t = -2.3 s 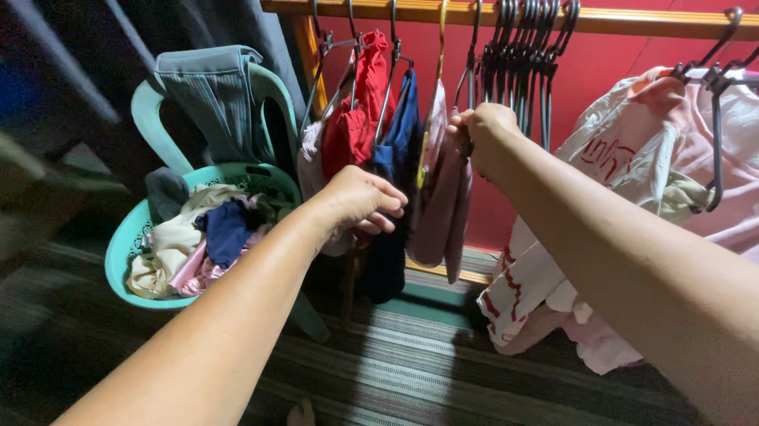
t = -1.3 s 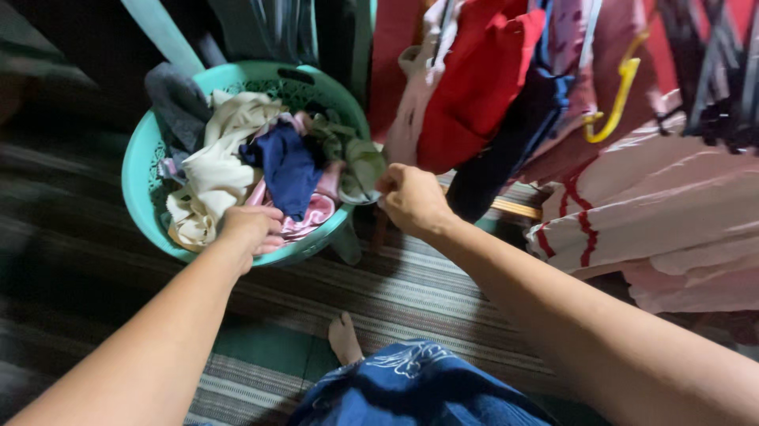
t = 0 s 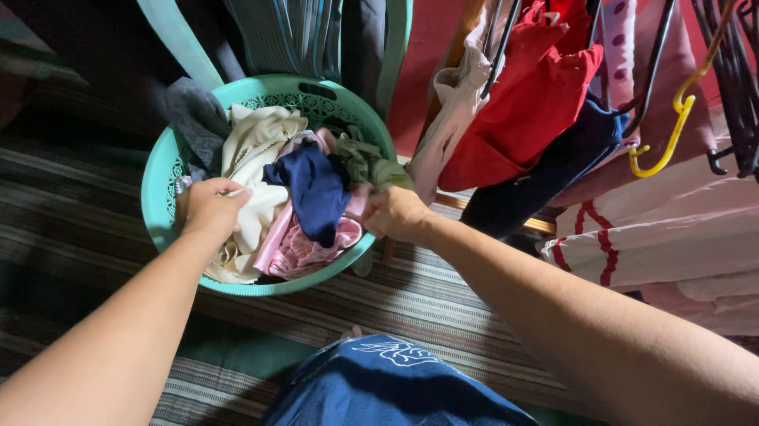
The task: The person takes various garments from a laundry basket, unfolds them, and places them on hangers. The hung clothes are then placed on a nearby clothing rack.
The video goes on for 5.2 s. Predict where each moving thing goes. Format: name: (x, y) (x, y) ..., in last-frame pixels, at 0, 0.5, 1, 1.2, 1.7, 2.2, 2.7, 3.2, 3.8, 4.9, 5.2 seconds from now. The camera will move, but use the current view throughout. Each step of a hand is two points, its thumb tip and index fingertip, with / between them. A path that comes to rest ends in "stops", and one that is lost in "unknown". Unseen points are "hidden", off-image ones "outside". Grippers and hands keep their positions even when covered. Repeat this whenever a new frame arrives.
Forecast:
cream cloth: (253, 189) (245, 188) (250, 177) (249, 177) (260, 111) (365, 204) (444, 251) (609, 322) (689, 263) (663, 298) (632, 340)
left hand: (250, 196)/(242, 192) (251, 224)/(237, 214) (250, 218)/(250, 222) (236, 213)/(236, 214) (213, 91)/(220, 81) (359, 253)/(358, 248) (406, 224)/(416, 210) (651, 296)/(645, 268) (553, 331)/(524, 262) (699, 294)/(733, 292) (727, 256)/(754, 259)
right hand: (371, 227)/(365, 227) (370, 233)/(366, 233) (375, 236)/(371, 233) (379, 237)/(376, 236) (370, 144)/(354, 178) (408, 217)/(398, 213) (472, 279)/(437, 252) (627, 330)/(572, 285) outside/(743, 231) (687, 329)/(736, 259) (702, 286)/(726, 238)

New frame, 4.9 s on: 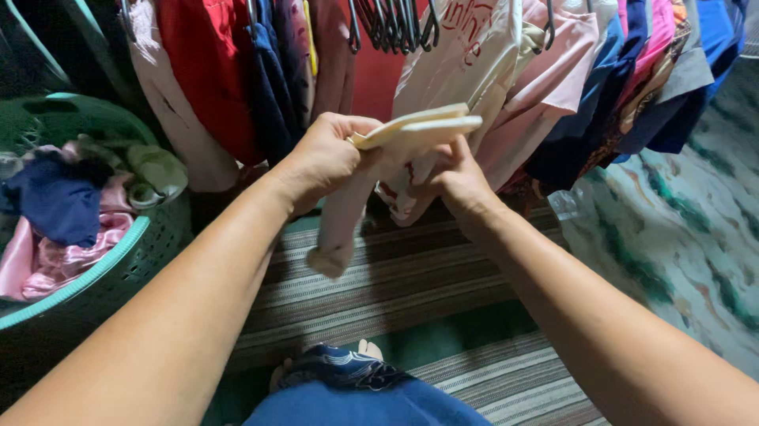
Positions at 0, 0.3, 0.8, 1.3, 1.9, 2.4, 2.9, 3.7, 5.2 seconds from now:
cream cloth: (368, 172) (327, 205) (343, 163) (364, 171) (388, 167) (376, 156) (367, 146) (425, 210) (404, 147)
left hand: (379, 156)/(398, 145) (352, 116)/(369, 112) (311, 98)/(320, 88) (337, 116)/(338, 94) (266, 150)/(250, 129) (173, 98)/(185, 74) (105, 17)/(116, 25) (424, 127)/(424, 125) (330, 83)/(341, 78)
right hand: (416, 191)/(431, 128) (368, 147)/(375, 109) (371, 105)/(381, 88) (398, 75)/(410, 62) (538, 64)/(550, 57) (544, 135)/(537, 128) (605, 130)/(600, 129) (421, 127)/(417, 126) (505, 130)/(496, 131)

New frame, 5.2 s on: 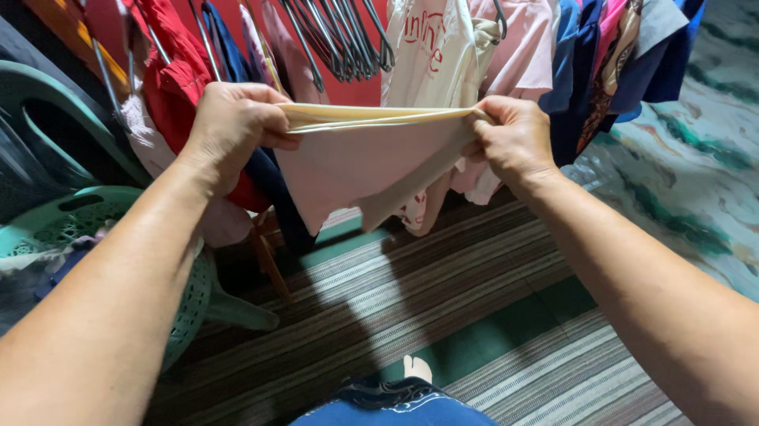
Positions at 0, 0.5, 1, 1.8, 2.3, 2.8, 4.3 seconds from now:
cream cloth: (374, 160) (367, 173) (385, 243) (400, 166) (393, 183) (390, 177) (517, 227)
black plastic hanger: hidden hidden hidden outside outside (452, 36) (489, 84)
left hand: (286, 119)/(296, 111) (301, 94)/(307, 89) (381, 167)/(381, 169) (387, 131)/(381, 131) (380, 138)/(375, 140) (385, 133)/(386, 131) (478, 86)/(469, 84)
right hand: (469, 119)/(462, 122) (433, 134)/(433, 121) (434, 134)/(422, 129) (408, 37)/(406, 40) (412, 33)/(409, 33) (466, 108)/(460, 105) (561, 147)/(555, 153)

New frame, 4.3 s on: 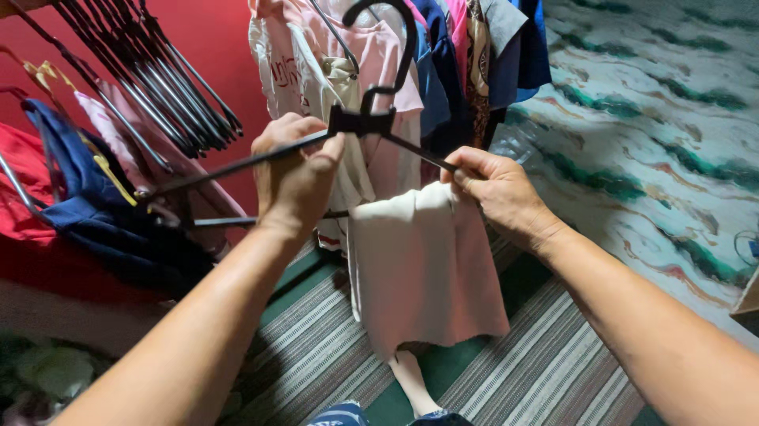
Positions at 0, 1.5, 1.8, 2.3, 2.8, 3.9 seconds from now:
cream cloth: (425, 266) (364, 205) (390, 220) (346, 222) (367, 220) (399, 233)
black plastic hanger: (350, 136) (356, 89) (329, 107) (302, 128) (338, 106) (371, 126)
left hand: (342, 139)/(333, 138) (254, 168)/(238, 157) (346, 184)/(348, 163) (346, 151)/(336, 146) (271, 189)/(280, 186) (272, 203)/(284, 196)
right hand: (448, 172)/(444, 180) (442, 188)/(450, 164) (432, 142)/(436, 163) (412, 160)/(410, 163) (426, 186)/(445, 179) (454, 178)/(458, 196)

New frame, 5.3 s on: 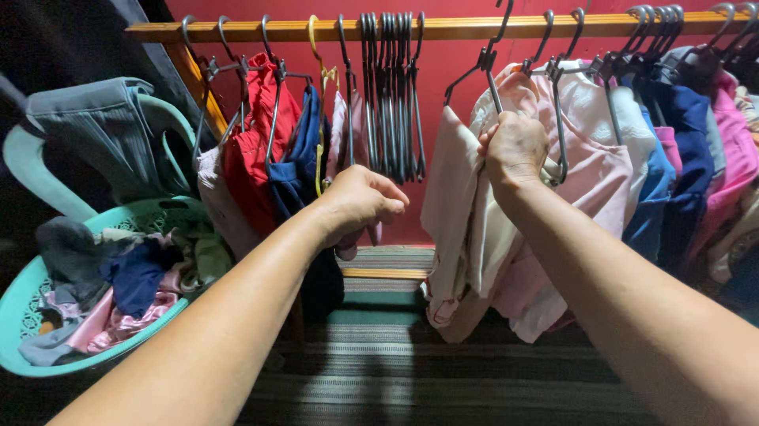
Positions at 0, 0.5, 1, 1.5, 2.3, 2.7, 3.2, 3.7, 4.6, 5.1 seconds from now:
cream cloth: (453, 183) (454, 177) (453, 174) (444, 173) (469, 164) (476, 170) (459, 175) stops
black plastic hanger: (486, 69) (499, 73) (479, 79) (482, 81) (513, 81) (520, 82) (480, 100) stops
left hand: (403, 208)/(407, 205) (423, 203)/(426, 200) (427, 209)/(430, 206) (416, 213)/(417, 214) (403, 210)/(406, 212) (399, 215)/(402, 216) (359, 254)/(364, 254) (266, 295)/(271, 294) (119, 345)/(122, 337) (137, 347)/(139, 335)
right hand: (504, 115)/(498, 122) (503, 129)/(487, 147) (473, 153)/(474, 170) (480, 138)/(477, 145) (509, 129)/(506, 137) (513, 150)/(521, 138) (463, 223)/(463, 217) (340, 284)/(339, 282) (202, 319)/(204, 317) (152, 303)/(157, 292)

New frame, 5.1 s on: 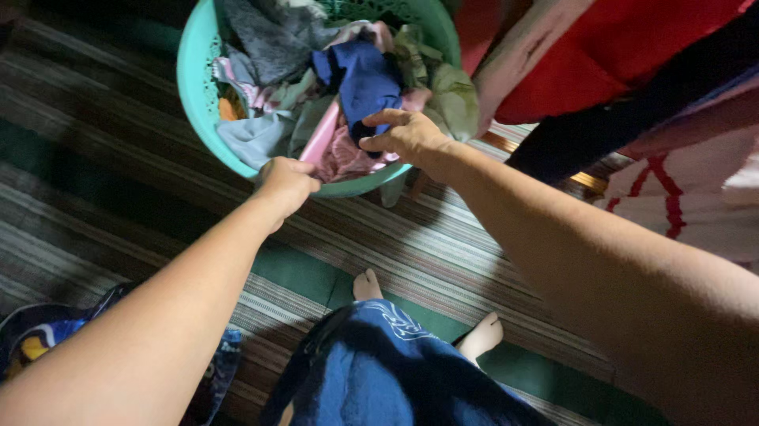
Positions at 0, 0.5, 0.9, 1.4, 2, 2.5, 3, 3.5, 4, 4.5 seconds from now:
grey patterned cloth: (275, 41) (275, 41) (275, 41) (276, 66) (302, 36) (471, 124) outside outside outside outside
navy blue garment: (365, 83) (361, 45) (379, 64) stops
pink satin garment: (338, 151) (376, 116) (361, 149) (363, 154) (371, 150) (430, 186) (541, 254) stops
left hand: (318, 187)/(313, 168) (376, 155)/(385, 147) (307, 153)/(308, 149) (282, 89)/(270, 92) (296, 67)/(289, 57) (394, 172)/(415, 185) (656, 208)/(681, 194) outside outside outside
right hand: (371, 148)/(365, 130) (366, 23)/(368, 18) (381, 153)/(369, 143) (377, 161)/(368, 146) (378, 135)/(385, 130) (444, 156)/(417, 152) (753, 314)/(699, 280) outside outside outside

